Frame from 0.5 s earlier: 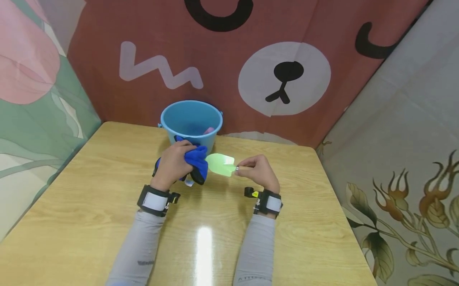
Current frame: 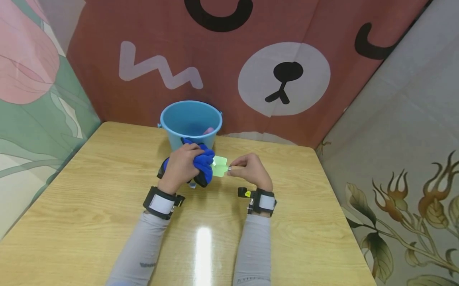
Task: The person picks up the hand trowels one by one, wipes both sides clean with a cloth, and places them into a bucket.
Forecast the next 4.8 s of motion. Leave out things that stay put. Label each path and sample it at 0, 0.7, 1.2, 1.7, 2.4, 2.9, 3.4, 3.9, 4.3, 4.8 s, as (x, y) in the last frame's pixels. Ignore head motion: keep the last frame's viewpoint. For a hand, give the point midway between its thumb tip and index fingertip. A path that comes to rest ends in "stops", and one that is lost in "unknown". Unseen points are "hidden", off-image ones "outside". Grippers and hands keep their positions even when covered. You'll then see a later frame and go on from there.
blue cloth with black trim: (196, 164) (205, 169) (205, 168) (197, 168) (186, 167) (187, 165) (202, 168) (208, 170) (206, 169) (197, 168)
left hand: (203, 158) (212, 163) (211, 165) (203, 163) (194, 161) (193, 159) (209, 162) (216, 166) (212, 166) (204, 162)

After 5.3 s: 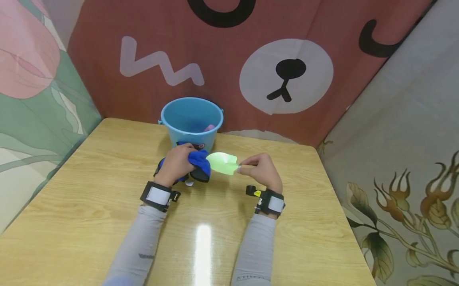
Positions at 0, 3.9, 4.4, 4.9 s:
light green hand trowel: (227, 164) (216, 143) (200, 146) (201, 151)
blue cloth with black trim: (191, 164) hidden hidden (187, 155)
right hand: (240, 168) (227, 152) (211, 155) (213, 159)

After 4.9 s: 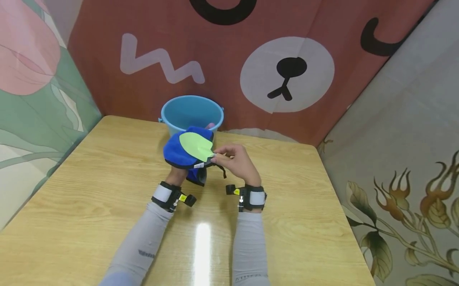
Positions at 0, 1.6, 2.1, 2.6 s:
light green hand trowel: (202, 149) (219, 144) (208, 146) (205, 149)
blue cloth with black trim: (187, 153) hidden hidden (199, 160)
right hand: (213, 157) (230, 153) (221, 154) (217, 156)

